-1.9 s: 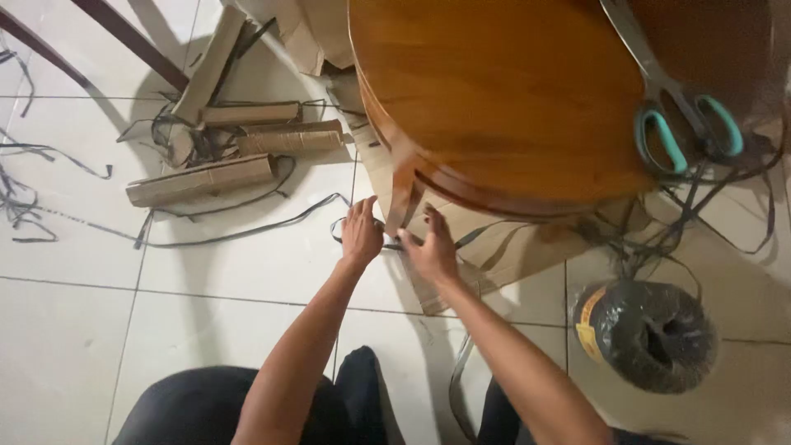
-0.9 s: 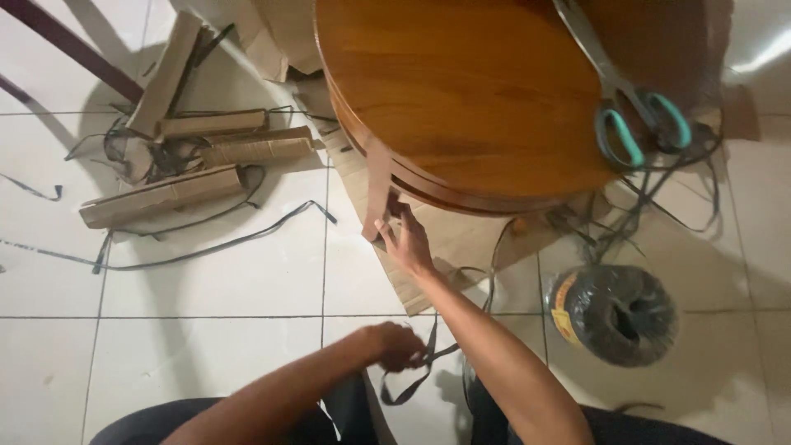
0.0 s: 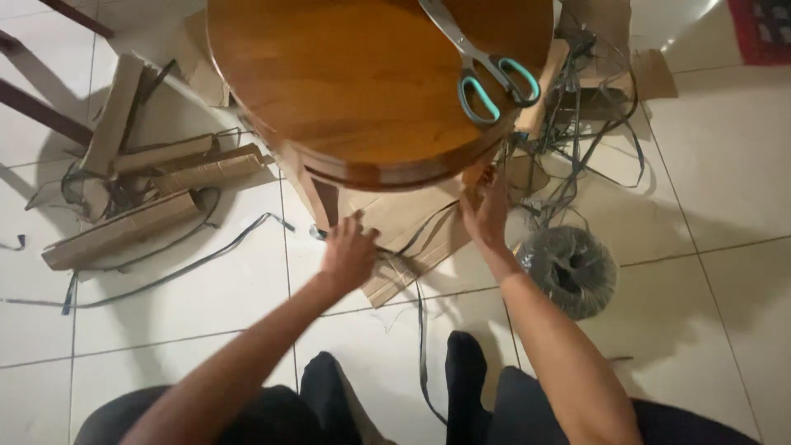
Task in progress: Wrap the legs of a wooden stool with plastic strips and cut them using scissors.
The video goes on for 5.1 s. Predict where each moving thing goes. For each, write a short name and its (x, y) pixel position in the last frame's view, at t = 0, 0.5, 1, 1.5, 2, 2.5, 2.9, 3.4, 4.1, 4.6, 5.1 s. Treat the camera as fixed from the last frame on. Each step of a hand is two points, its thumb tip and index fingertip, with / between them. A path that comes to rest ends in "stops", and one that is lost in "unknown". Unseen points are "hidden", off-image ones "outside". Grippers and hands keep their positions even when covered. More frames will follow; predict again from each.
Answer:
long black plastic strip: (395, 257) (390, 255) (410, 264) (410, 274) (421, 279) (375, 286) (397, 283) (388, 274) (364, 253) (389, 283) (392, 297)
round wooden stool: (377, 74) (371, 72) (361, 42) (376, 60) (390, 123) stops
left hand: (373, 253)/(374, 233) (470, 250)/(453, 215) (482, 262)/(479, 230) (451, 278)/(446, 275) (426, 230)/(435, 221) (388, 227)/(404, 211) (391, 337)/(382, 328) (397, 288)/(387, 278) (293, 271)/(286, 258) (370, 274)/(374, 280) (371, 303)/(373, 298)
right hand: (460, 187)/(485, 165) (473, 186)/(488, 165) (466, 170)/(483, 156) (462, 179)/(478, 165) (439, 229)/(454, 205) (369, 291)/(352, 294) (413, 326)/(417, 328) (385, 305)/(380, 295) (514, 239)/(503, 228) (446, 267)/(422, 257) (420, 299)/(432, 304)

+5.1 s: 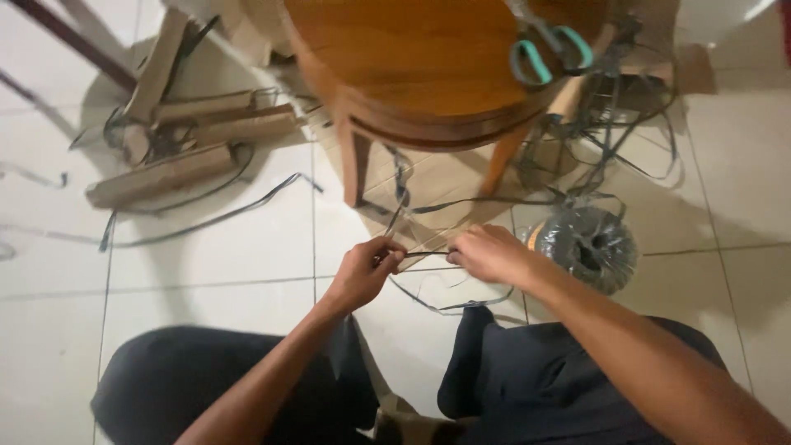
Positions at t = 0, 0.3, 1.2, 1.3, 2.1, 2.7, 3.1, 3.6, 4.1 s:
long black plastic strip: (423, 255) (427, 254) (433, 243) (434, 243) (442, 232) (442, 243) (438, 235) (433, 233) (432, 233)
black plastic strip offcut: hidden hidden (565, 135) (569, 127) (702, 48) (770, 75) (624, 126) (624, 126) hidden
tangle of thin plastic scraps with cardboard: hidden (523, 138) (523, 138) (523, 138) (523, 138) (523, 138) (523, 138) (512, 148) (603, 101)
left hand: (403, 256)/(405, 253) (406, 264)/(406, 256) (401, 253)/(402, 250) (401, 254)/(403, 250) (409, 243)/(412, 232) (411, 254)/(415, 240) (400, 249)/(404, 240) (398, 249)/(400, 240) (396, 247)/(398, 238)
right hand: (452, 257)/(462, 264) (542, 193)/(541, 194) (565, 152)/(568, 150) (564, 141)/(570, 142) outside outside (649, 110)/(682, 95) (509, 184)/(516, 177) (651, 81)/(646, 80)

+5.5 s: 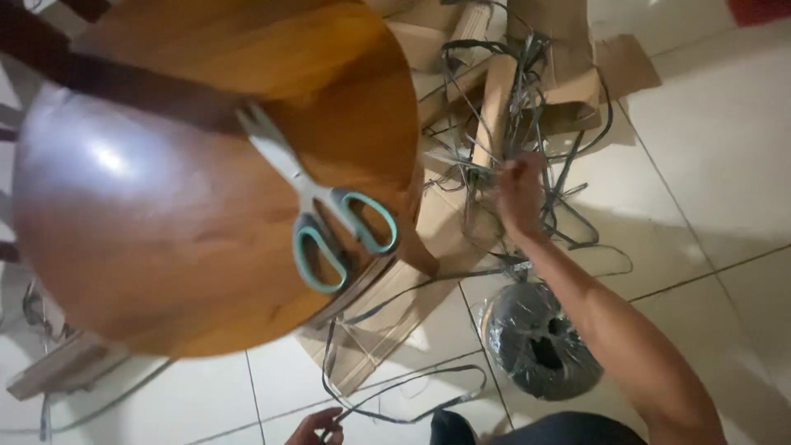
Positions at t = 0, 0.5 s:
long black plastic strip: (377, 393) outside
left hand: (340, 429)/(336, 413) outside
right hand: (501, 168)/(502, 165) outside/(393, 435)

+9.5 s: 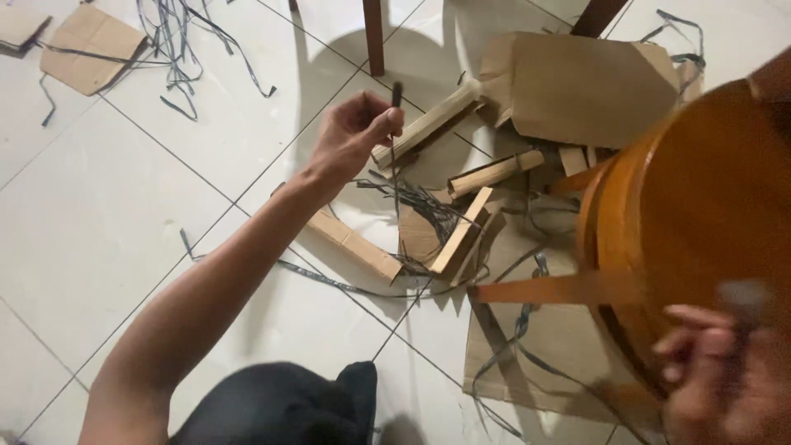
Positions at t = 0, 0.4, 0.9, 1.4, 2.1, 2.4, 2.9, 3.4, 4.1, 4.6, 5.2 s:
long black plastic strip: (739, 309) (593, 338) (570, 316) (588, 314) (593, 310) (653, 327) (616, 349) (592, 351) (569, 349) (589, 370) (581, 358)
short black plastic strip: (395, 173) (369, 263) (366, 271) stops
left hand: (399, 123)/(397, 119) (419, 235)/(407, 243) (407, 195)/(406, 198) (405, 165)/(389, 151) (452, 137)/(448, 145) (493, 138)/(493, 145) (585, 301)/(597, 283) (584, 312)/(582, 312) (580, 319)/(574, 307) (594, 342)/(600, 325) (595, 327)/(585, 319)
right hand: (723, 330)/(692, 313) (592, 337)/(567, 326) (575, 325)/(551, 324) (591, 325)/(563, 323) (596, 323)/(577, 322) (645, 336)/(637, 333) (620, 348)/(598, 353) (590, 356)/(573, 365) (574, 354)/(562, 339) (602, 355)/(597, 332) (589, 348)/(574, 344)

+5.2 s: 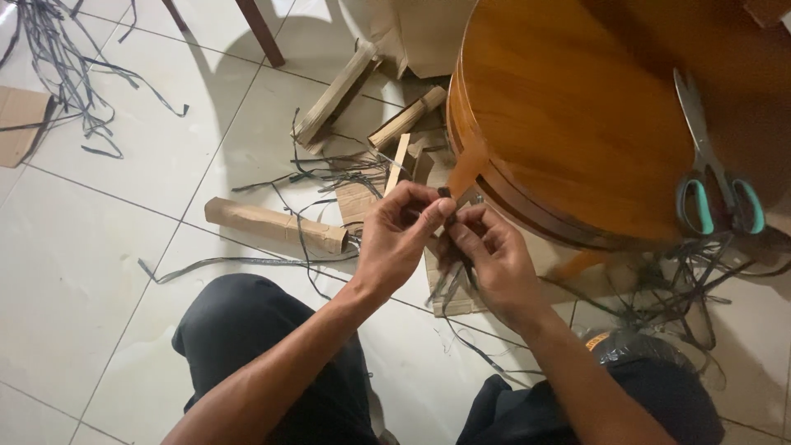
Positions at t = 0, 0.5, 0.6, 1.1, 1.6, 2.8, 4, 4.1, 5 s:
long black plastic strip: (452, 235) (392, 184) (385, 181) (381, 177) (384, 178) (386, 168) (468, 225) (483, 219) (501, 189)
left hand: (451, 205)/(447, 203) (292, 98)/(295, 105) (267, 94)/(269, 100) (230, 89)/(236, 96) (207, 86)/(220, 94) (212, 97)/(229, 96) (460, 230)/(460, 225) (453, 221)/(451, 217) (440, 205)/(439, 203)
right hand: (453, 224)/(447, 227) (455, 222)/(445, 246) (453, 227)/(448, 250) (474, 228)/(469, 250) (487, 231)/(483, 251) (495, 222)/(488, 237) (480, 229)/(484, 225) (530, 212)/(528, 200) (695, 193)/(734, 187)

